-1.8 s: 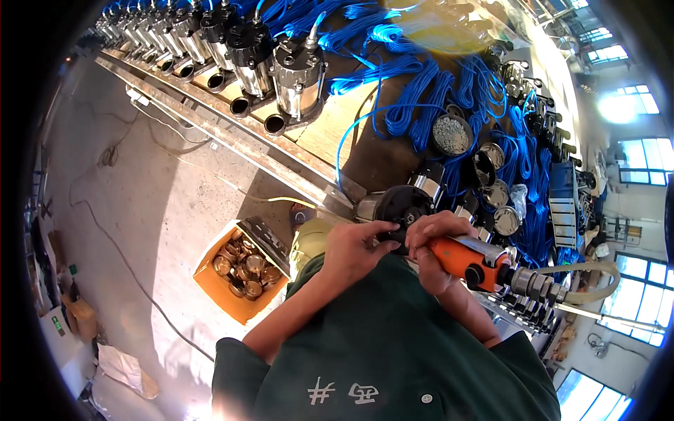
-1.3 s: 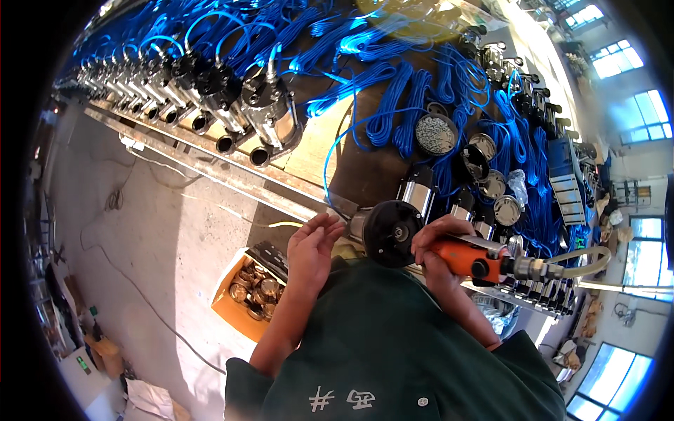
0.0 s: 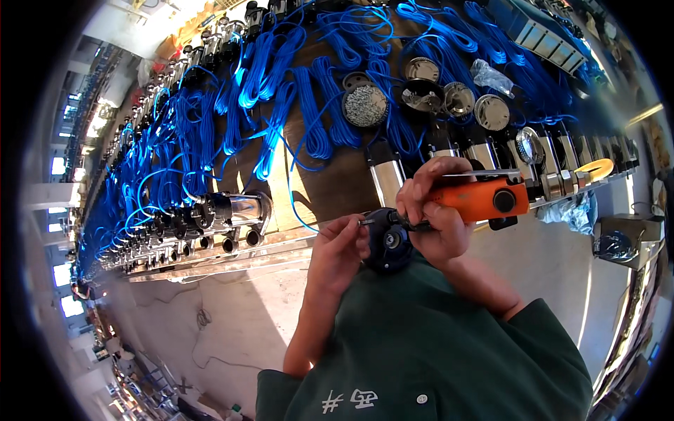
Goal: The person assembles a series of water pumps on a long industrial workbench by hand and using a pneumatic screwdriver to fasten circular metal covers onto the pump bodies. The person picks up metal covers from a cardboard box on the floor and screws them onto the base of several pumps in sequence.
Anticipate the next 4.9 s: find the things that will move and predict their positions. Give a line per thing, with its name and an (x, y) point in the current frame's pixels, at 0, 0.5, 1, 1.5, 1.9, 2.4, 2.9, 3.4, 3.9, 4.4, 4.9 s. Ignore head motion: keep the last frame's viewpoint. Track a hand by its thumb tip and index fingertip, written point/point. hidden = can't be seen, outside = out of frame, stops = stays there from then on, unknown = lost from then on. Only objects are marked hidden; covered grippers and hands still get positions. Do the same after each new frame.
orange pneumatic screwdriver: (472, 201) (453, 206) (436, 219) (491, 218) (515, 233) (483, 266) (460, 283) (515, 262) (544, 227) (545, 241) (491, 237)
left hand: (351, 222)/(361, 215) (364, 209)/(375, 218) (336, 207)/(344, 205) (358, 211)/(368, 212) (384, 213)/(391, 223) (398, 262)/(411, 254) (367, 114)/(365, 108) (356, 99)/(355, 108) (396, 193)/(402, 195) (416, 206)/(421, 214) (388, 204)/(397, 197)
right hand: (431, 207)/(436, 164) (413, 210)/(422, 181) (396, 220)/(404, 203) (442, 219)/(465, 182) (478, 234)/(496, 198) (452, 261)/(467, 242) (433, 275)/(438, 267) (483, 257)/(492, 236) (516, 224)/(532, 191) (517, 237)/(534, 208) (460, 231)/(473, 210)

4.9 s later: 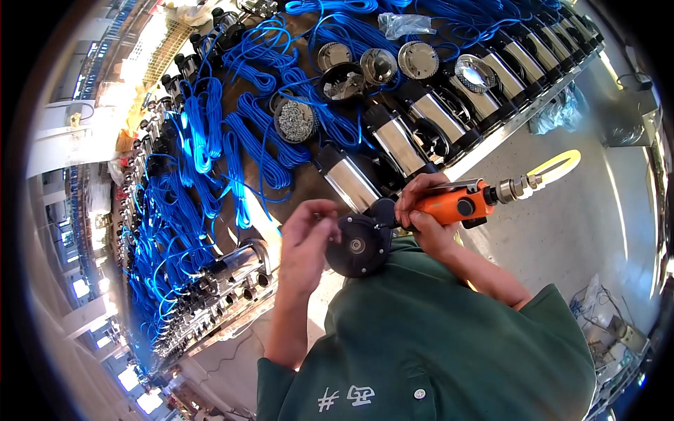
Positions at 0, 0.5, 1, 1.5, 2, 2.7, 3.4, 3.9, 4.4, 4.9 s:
orange pneumatic screwdriver: (450, 205) (442, 206) (443, 222) (428, 241) (410, 259) (405, 273) (388, 272) (388, 266) (389, 260) (375, 269)
left hand: (329, 221)/(337, 209) (296, 244)/(304, 242) (333, 255)/(340, 252) (340, 267)/(349, 262) (329, 276)/(340, 274) (341, 280)/(350, 279) (357, 273)/(330, 246) (348, 271)/(323, 241) stops
right hand: (412, 215)/(416, 187) (406, 217)/(410, 190) (401, 230)/(402, 199) (400, 257)/(392, 220) (378, 277)/(374, 244) (376, 286)/(377, 259) (355, 273)/(350, 261) (346, 275)/(340, 261) (354, 268)/(347, 256) (347, 281)/(333, 274)

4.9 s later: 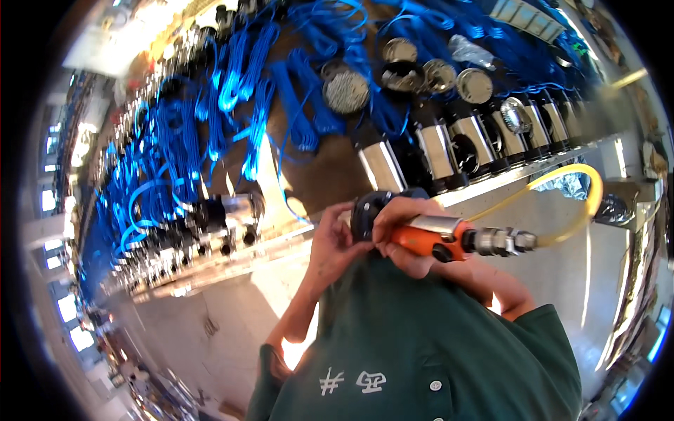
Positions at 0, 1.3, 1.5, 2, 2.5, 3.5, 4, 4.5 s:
orange pneumatic screwdriver: (425, 238) (514, 221) (508, 223) (512, 218) (506, 214) (518, 222) (516, 215) (517, 216)
left hand: (370, 245)/(352, 207) (364, 218)/(355, 197) (384, 241)/(380, 197) (392, 258)/(421, 215) (377, 258)/(414, 196) (391, 82)/(392, 81) (395, 81)/(395, 81) (389, 71)/(396, 70)
right hand: (389, 245)/(383, 232) (489, 220)/(499, 199) (484, 222)/(491, 201) (491, 217)/(495, 199) (484, 213)/(488, 196) (503, 217)/(505, 207) stops

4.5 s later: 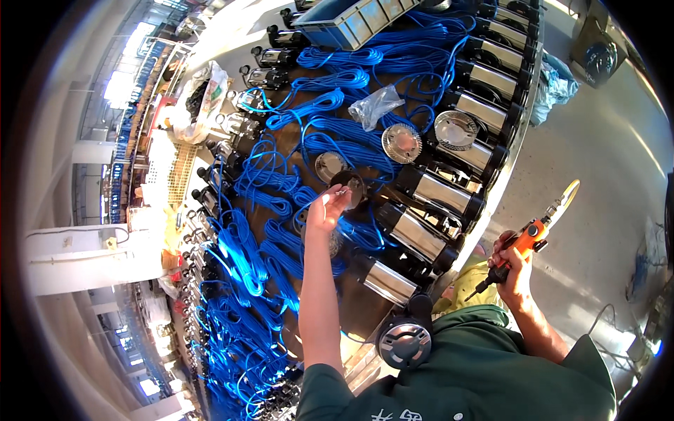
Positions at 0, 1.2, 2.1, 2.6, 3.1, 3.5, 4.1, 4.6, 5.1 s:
orange pneumatic screwdriver: (520, 244) (462, 324) (485, 309) (469, 344) (465, 340) (465, 341) (464, 334) (432, 356) (440, 336)
small silver screw: hidden (376, 319) (414, 349) (407, 351) (406, 349) (407, 349) (402, 356) hidden hidden
left hand: (335, 194)/(340, 185) (364, 325)/(372, 315) (427, 368)/(376, 337) (427, 357)/(379, 337) (422, 359)/(379, 334) (420, 359)/(380, 331) (365, 357)/(353, 345) (359, 358)/(368, 354) (378, 342)/(386, 338)
right hand: (504, 253)/(504, 238) (427, 331)/(416, 303) (457, 323)/(457, 302) (439, 344)/(437, 339) (438, 340)/(431, 337) (434, 343)/(430, 337) (431, 342)/(425, 326) (401, 363)/(397, 343) (408, 346)/(405, 327)

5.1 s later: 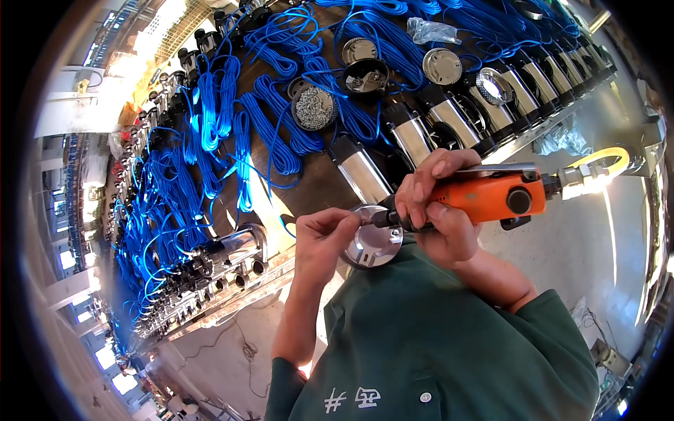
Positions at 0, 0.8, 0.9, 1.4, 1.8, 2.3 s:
orange pneumatic screwdriver: (479, 197) (425, 203) (425, 204) (453, 204) (463, 222) (432, 269)
left hand: (353, 215)/(360, 217) (308, 216)/(319, 213) (323, 222)/(332, 218) (335, 232)/(343, 225) (358, 254)/(364, 246) (372, 270)/(368, 242)
right hand: (426, 204)/(445, 169) (381, 208)/(380, 188) (383, 210)/(380, 183) (412, 216)/(411, 171) (423, 239)/(423, 199) (388, 269)/(390, 255)

